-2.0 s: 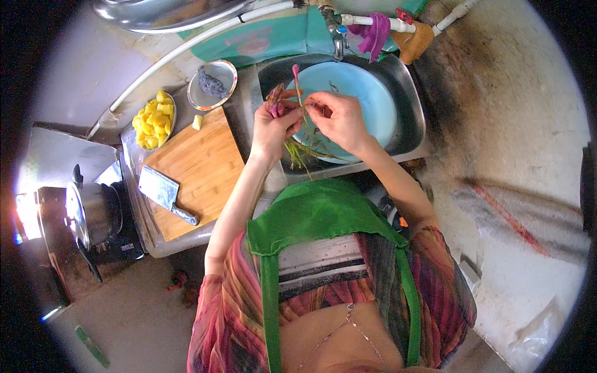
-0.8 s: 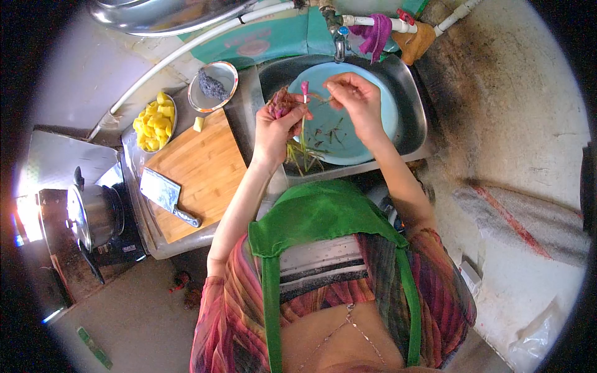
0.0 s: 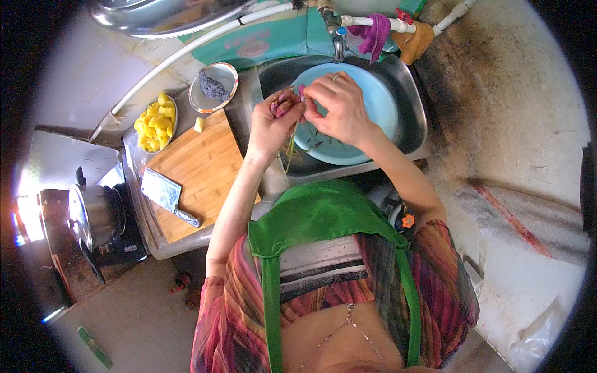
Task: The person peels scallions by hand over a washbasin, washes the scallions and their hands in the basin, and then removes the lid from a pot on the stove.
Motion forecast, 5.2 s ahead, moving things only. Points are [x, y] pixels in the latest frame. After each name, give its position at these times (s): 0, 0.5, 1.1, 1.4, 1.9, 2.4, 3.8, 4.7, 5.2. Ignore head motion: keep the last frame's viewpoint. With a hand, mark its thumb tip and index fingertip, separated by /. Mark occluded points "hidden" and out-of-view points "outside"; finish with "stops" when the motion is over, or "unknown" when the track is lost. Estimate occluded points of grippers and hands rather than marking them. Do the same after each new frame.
single slender scallion: [298, 121] [294, 127] [302, 120] [305, 120] [305, 122] [308, 122] [314, 124] [312, 117] [312, 122]
right hand: [311, 104]/[311, 96] [330, 87]/[332, 80] [309, 97]/[307, 92] [309, 96]/[309, 91] [309, 100]/[310, 94] [314, 94]/[312, 93] [316, 98]/[319, 93] [318, 100]/[318, 94] [330, 73]/[325, 74]

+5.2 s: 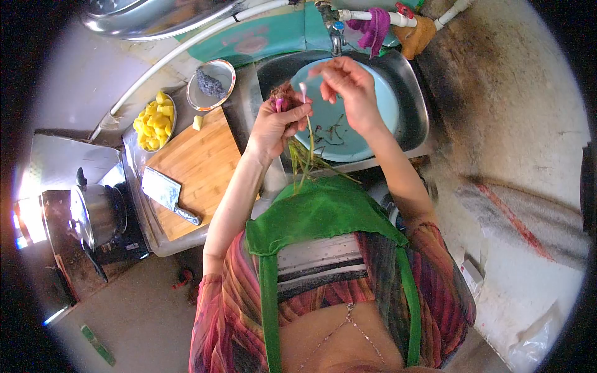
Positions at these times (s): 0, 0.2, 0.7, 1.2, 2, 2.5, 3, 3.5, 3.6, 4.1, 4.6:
bunch of scallions: [290, 133] [289, 134] [278, 126] [285, 127] [282, 127] [282, 123] [271, 116] [266, 119] [258, 123] [282, 127] [294, 129]
single slender scallion: [309, 121] [309, 121] [303, 111] [305, 113] [306, 108] [295, 107] [298, 103] [267, 91] [259, 95] [296, 102] [410, 100]
left hand: [308, 106]/[306, 100] [305, 103]/[302, 101] [292, 90]/[287, 92] [304, 94]/[298, 98] [300, 92]/[297, 99] [288, 80]/[288, 88] [274, 73]/[277, 79] [252, 78]/[255, 83] [240, 82]/[243, 86] [286, 85]/[284, 90] [277, 92]/[294, 84]
right hand: [327, 71]/[322, 72] [349, 54]/[343, 52] [313, 121]/[312, 118] [315, 120]/[315, 116] [314, 107]/[312, 103] [318, 120]/[318, 119] [328, 118]/[321, 118] [334, 113]/[330, 111] [351, 99]/[351, 93] [315, 105]/[314, 98] [412, 106]/[415, 105]

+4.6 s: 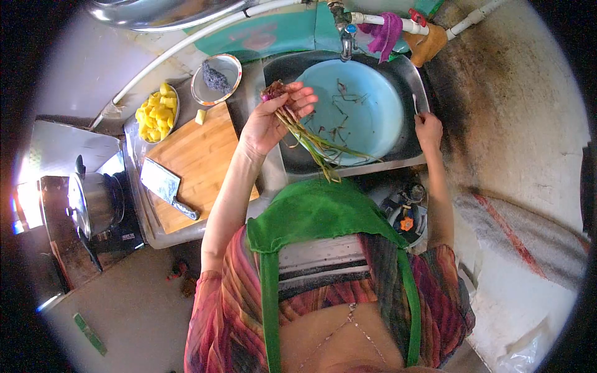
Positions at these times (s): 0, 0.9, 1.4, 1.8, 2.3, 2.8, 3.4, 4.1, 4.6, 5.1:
single long-leafed scallion: hidden [319, 117] [309, 117] [316, 118] [309, 131] [312, 130] [311, 130] [309, 126] [309, 126] [307, 133]
left hand: [284, 93]/[302, 85] [304, 94]/[311, 92] [297, 89]/[305, 92] [307, 98]/[309, 96] [311, 112]/[317, 105] [301, 104]/[307, 100] [301, 97]/[308, 98] [305, 93]/[309, 94] [311, 96]/[312, 99] [314, 109]/[316, 105]
right hand: [418, 114]/[420, 113] [319, 100]/[315, 109] [319, 126]/[319, 127] [326, 102]/[323, 102] [344, 79]/[337, 82] [336, 101]/[331, 104] [315, 126]/[314, 132] [313, 127]/[316, 129] [316, 124]/[314, 125] [339, 89]/[332, 89]

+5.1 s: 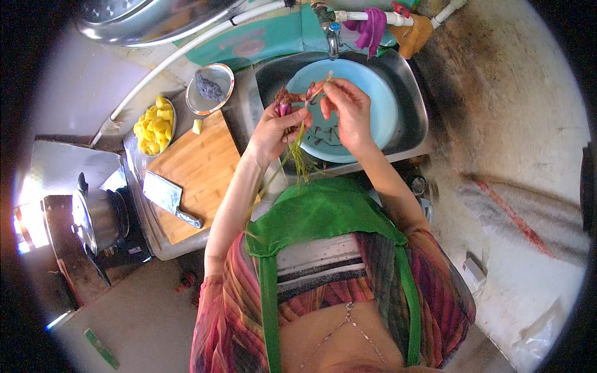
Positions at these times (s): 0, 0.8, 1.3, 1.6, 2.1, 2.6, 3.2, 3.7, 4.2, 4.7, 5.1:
bunch of scallions: [291, 138] [287, 121] [272, 139] [278, 131] [282, 130] [278, 139] [282, 137] [284, 137] [279, 132] [279, 133] [291, 141]
single long-leafed scallion: [300, 132] [304, 136] [282, 146] [296, 143] [305, 142] [284, 145] [282, 144] [282, 142] [283, 144] [278, 142] [279, 139]
left hand: [305, 108]/[307, 104] [298, 110]/[303, 86] [289, 118]/[296, 100] [300, 114]/[299, 96] [305, 113]/[305, 95] [295, 122]/[303, 103] [306, 111]/[307, 109] [304, 112]/[310, 109] [302, 109]/[305, 108] [298, 111]/[302, 109] [294, 102]/[298, 105]
right hand: [327, 87]/[321, 87] [308, 101]/[310, 96] [342, 84]/[338, 84] [319, 100]/[316, 97] [309, 100]/[310, 99] [332, 88]/[327, 79] [315, 108]/[319, 109] [317, 107]/[313, 104] [316, 111]/[315, 111] [312, 113]/[312, 111] [315, 104]/[309, 104]

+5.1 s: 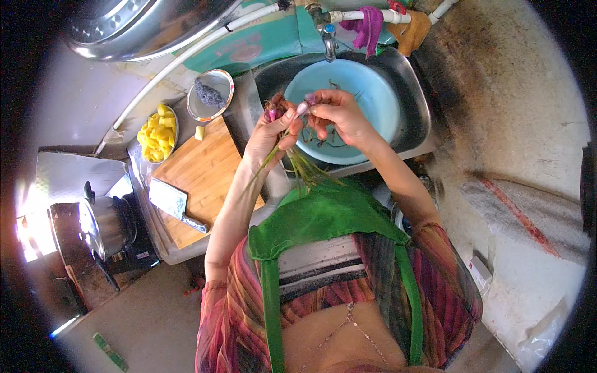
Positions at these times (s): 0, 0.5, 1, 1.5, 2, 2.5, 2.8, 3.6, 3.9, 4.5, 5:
bunch of scallions: [289, 147] [289, 149] [285, 150] [284, 142] [275, 129] [279, 128] [284, 127] [262, 115] [258, 112] [270, 132] [305, 127]
single long-leafed scallion: [278, 145] [274, 149] [274, 148] [276, 143] [292, 125] [295, 121] [295, 121] [279, 108] [282, 110] [276, 108] [406, 87]
left hand: [290, 108]/[295, 110] [289, 109]/[296, 112] [289, 111]/[297, 113] [282, 105]/[293, 109] [272, 90]/[275, 92] [281, 89]/[282, 93] [288, 93]/[290, 96] [250, 76]/[256, 81] [248, 77]/[254, 82] [262, 92]/[266, 93] [300, 86]/[306, 86]
right hand: [312, 109]/[306, 108] [304, 109]/[300, 107] [314, 104]/[311, 104] [346, 115]/[347, 109] [314, 117]/[308, 120] [301, 124]/[300, 127] [306, 126]/[304, 123] [331, 125]/[327, 122] [305, 143]/[297, 154] [364, 108]/[361, 101] [406, 92]/[406, 90]

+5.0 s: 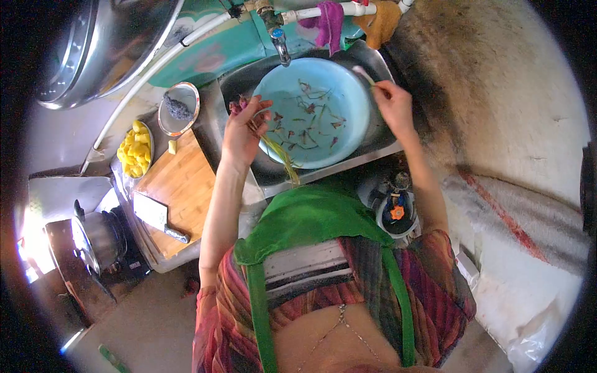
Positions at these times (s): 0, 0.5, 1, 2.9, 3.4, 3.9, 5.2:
bunch of scallions: [263, 138] [292, 121] [307, 106] [306, 122] stops
left hand: [253, 98]/[261, 97] [253, 91]/[263, 83] [279, 106]/[287, 106] [290, 83]/[288, 84] [300, 74]/[282, 60] [298, 74]/[294, 78] [306, 114]/[294, 114]
right hand: [372, 90]/[374, 87] [323, 85]/[319, 81] [305, 111]/[304, 101] [272, 87]/[272, 78] [280, 59]/[274, 68] [287, 85]/[289, 86] [287, 41]/[297, 61]

